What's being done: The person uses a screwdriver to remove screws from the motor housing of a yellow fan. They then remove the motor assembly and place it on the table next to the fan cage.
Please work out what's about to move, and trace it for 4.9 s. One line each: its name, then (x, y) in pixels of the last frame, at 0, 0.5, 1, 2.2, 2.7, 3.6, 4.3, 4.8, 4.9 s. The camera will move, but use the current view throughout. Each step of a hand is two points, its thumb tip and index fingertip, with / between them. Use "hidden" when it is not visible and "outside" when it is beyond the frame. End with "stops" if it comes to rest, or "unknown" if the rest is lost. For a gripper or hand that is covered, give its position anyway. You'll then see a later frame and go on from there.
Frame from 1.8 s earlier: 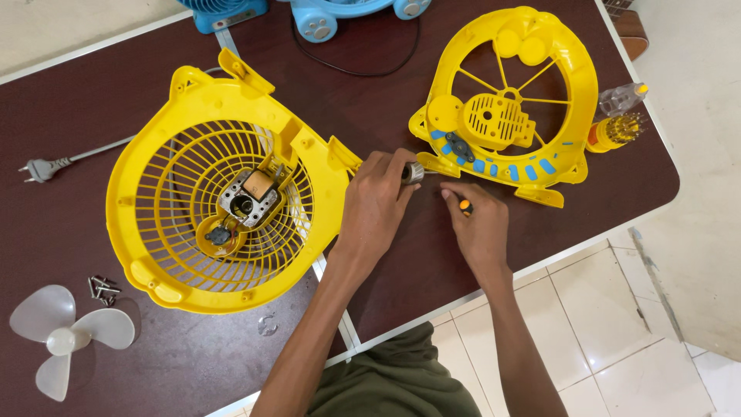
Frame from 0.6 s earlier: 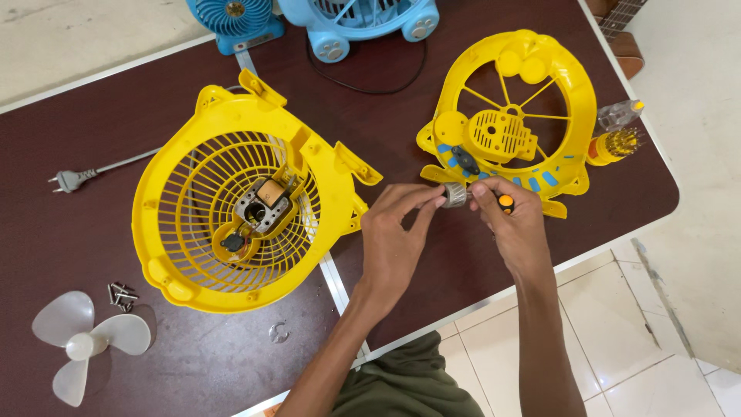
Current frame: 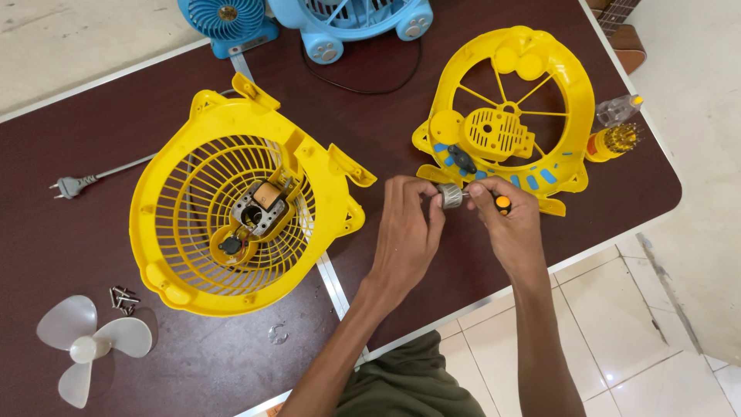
black and orange screwdriver: (502, 204) (508, 200) (510, 198) (507, 195) (494, 165) (492, 155) (502, 191) (500, 197) (500, 200)
silver motor rotor with shaft: (450, 196) (454, 189) (458, 184) (457, 181) (445, 148) (444, 139) (455, 174) (452, 184) (453, 186)
left hand: (438, 200)/(428, 191) (432, 189)/(425, 187) (408, 205)/(406, 200) (417, 173)/(420, 163) (398, 125)/(395, 103) (407, 114)/(408, 110) (422, 194)/(420, 180) (429, 196)/(427, 178) (430, 198)/(427, 178)
right hand: (472, 186)/(465, 195) (478, 180)/(472, 188) (482, 178)/(477, 188) (483, 173)/(477, 180) (472, 142)/(468, 148) (471, 134)/(467, 139) (480, 169)/(479, 172) (479, 179)/(477, 181) (478, 177)/(476, 180)

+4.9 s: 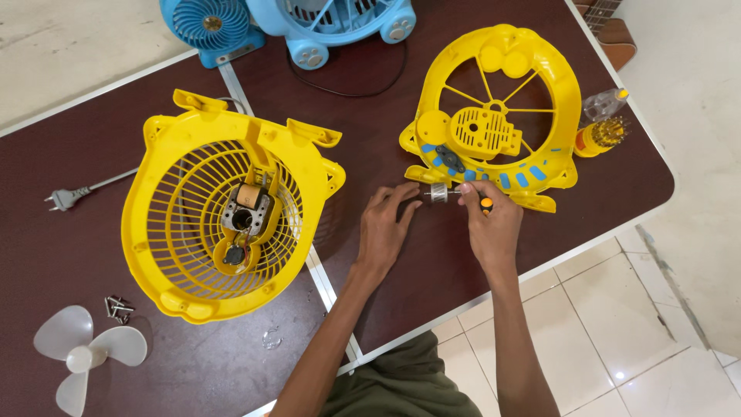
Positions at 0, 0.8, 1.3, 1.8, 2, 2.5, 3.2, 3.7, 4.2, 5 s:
yellow fan cage with grille: (226, 213) (226, 213) (226, 213) (226, 213) (226, 213) (226, 213) (226, 213) (226, 213) (226, 213) (246, 221)
black and orange screwdriver: (486, 204) (426, 214) (384, 217) (489, 207) (486, 199) (482, 197) (393, 199) (329, 208) (280, 216) hidden
silver motor rotor with shaft: (439, 192) (366, 210) (320, 215) (435, 187) (438, 179) (443, 172) (420, 177) (401, 182) stops
motor stator with copper coil: (247, 210) (247, 210) (247, 210) (247, 210) (247, 210) (247, 210) (247, 210) (232, 220) (247, 224) (250, 206)
left hand: (418, 205)/(414, 186) (357, 234)/(343, 212) (303, 239)/(290, 222) (427, 203)/(426, 186) (431, 191)/(429, 179) (432, 186)/(437, 171) (346, 217)/(342, 193) (209, 251)/(182, 225) (220, 261)/(209, 240) (244, 257)/(231, 238)
right hand: (464, 183)/(463, 185) (392, 194)/(392, 197) (347, 209)/(350, 202) (457, 194)/(459, 186) (458, 186)/(461, 178) (454, 185)/(460, 177) (356, 186)/(356, 177) (215, 243)/(213, 217) (233, 259)/(224, 211) (223, 231)/(244, 194)

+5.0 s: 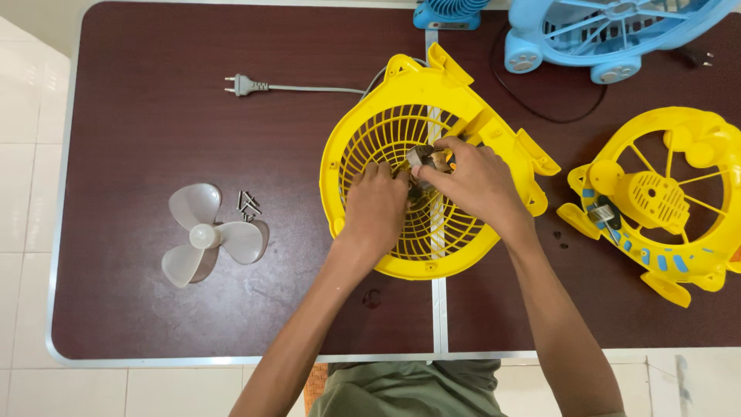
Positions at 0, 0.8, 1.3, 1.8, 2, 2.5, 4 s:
black and orange screwdriver: hidden hidden (482, 195) (482, 177) (482, 168) (631, 211) (674, 249)
motor stator with copper coil: (426, 161) (422, 164) (412, 178) (419, 182) stops
black bearing bracket: hidden hidden (401, 171) (408, 165) (438, 167) (581, 188) (649, 229)
left hand: (404, 205)/(400, 181) (397, 184)/(390, 180) (392, 185)/(388, 170) (402, 188)/(399, 170) (426, 192)/(427, 169) (562, 200)/(579, 180) (615, 226)/(631, 217)
right hand: (417, 174)/(437, 148) (414, 181)/(436, 156) (395, 199)/(425, 159) (424, 171)/(419, 146) (457, 168)/(455, 146) (589, 200)/(589, 178) (653, 230)/(668, 224)

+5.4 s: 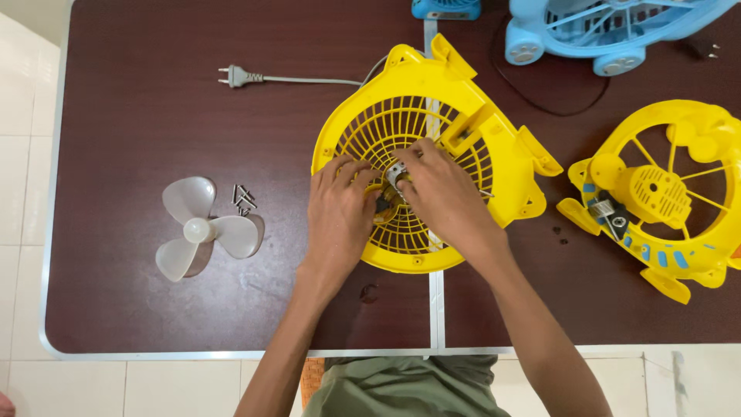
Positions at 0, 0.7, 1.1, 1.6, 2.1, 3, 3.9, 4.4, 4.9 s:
black and orange screwdriver: hidden (399, 176) (393, 182) (390, 185) (389, 183) (386, 185) stops
motor stator with copper coil: (405, 174) (418, 164) stops
left hand: (373, 194)/(375, 174) (361, 180)/(347, 147) (353, 186)/(357, 151) (355, 183)/(359, 154) (354, 183)/(359, 154) (353, 182)/(358, 145) (353, 186)/(360, 151) stops
right hand: (400, 184)/(398, 153) (380, 179)/(392, 162) (376, 192)/(379, 169) (373, 197)/(376, 172) (374, 196)/(377, 170) (371, 197)/(372, 170) stops

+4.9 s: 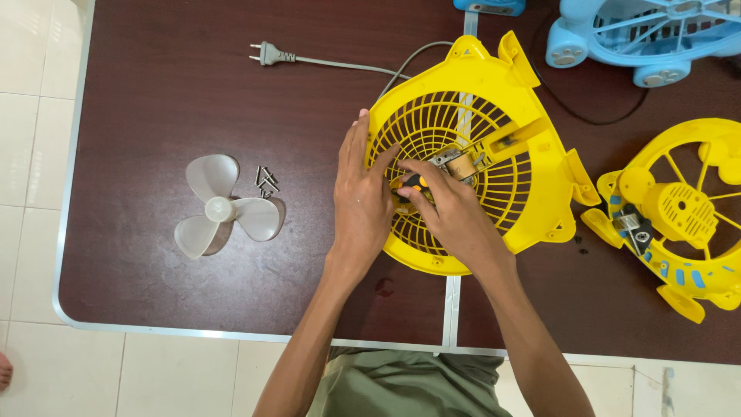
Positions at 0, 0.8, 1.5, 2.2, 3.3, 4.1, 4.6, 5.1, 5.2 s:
black and orange screwdriver: (417, 182) (405, 180) (407, 185) (411, 184) (420, 185) (415, 184) (418, 177) (403, 189) (405, 181)
left hand: (385, 178)/(394, 145) (403, 192)/(404, 171) (406, 197)/(408, 174) (408, 190)/(416, 156) (415, 194)/(421, 175) (417, 195)/(417, 174) (412, 184)/(422, 162) (427, 194)/(404, 177) (422, 193)/(408, 165)
right hand: (402, 194)/(403, 165) (401, 194)/(406, 172) (400, 202)/(421, 164) (407, 198)/(418, 160) (410, 202)/(416, 157) (410, 203)/(408, 152) (413, 197)/(429, 131) (408, 202)/(410, 133) (410, 200)/(413, 136)

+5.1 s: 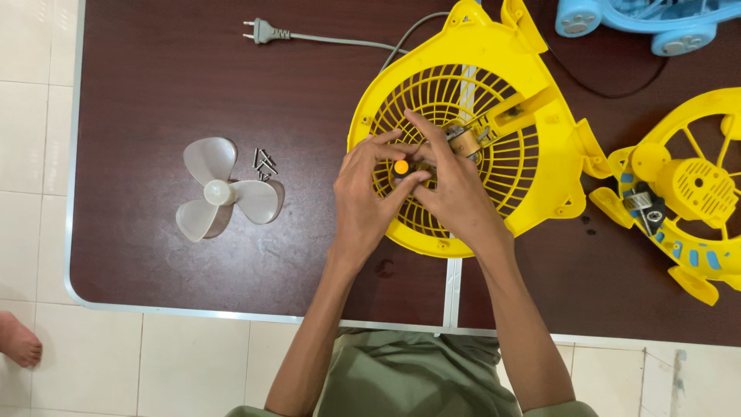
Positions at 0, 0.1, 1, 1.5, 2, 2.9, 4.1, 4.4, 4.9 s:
black and orange screwdriver: (401, 168) (403, 160) (413, 158) (402, 164) (410, 172) (405, 154) (408, 155) stops
left hand: (425, 172)/(402, 155) (420, 171)/(405, 143) (413, 166)/(416, 140) (419, 171)/(404, 141) (424, 182)/(402, 163) (407, 166)/(412, 140) (419, 167)/(406, 140) (422, 169)/(407, 149) (417, 168)/(414, 147)

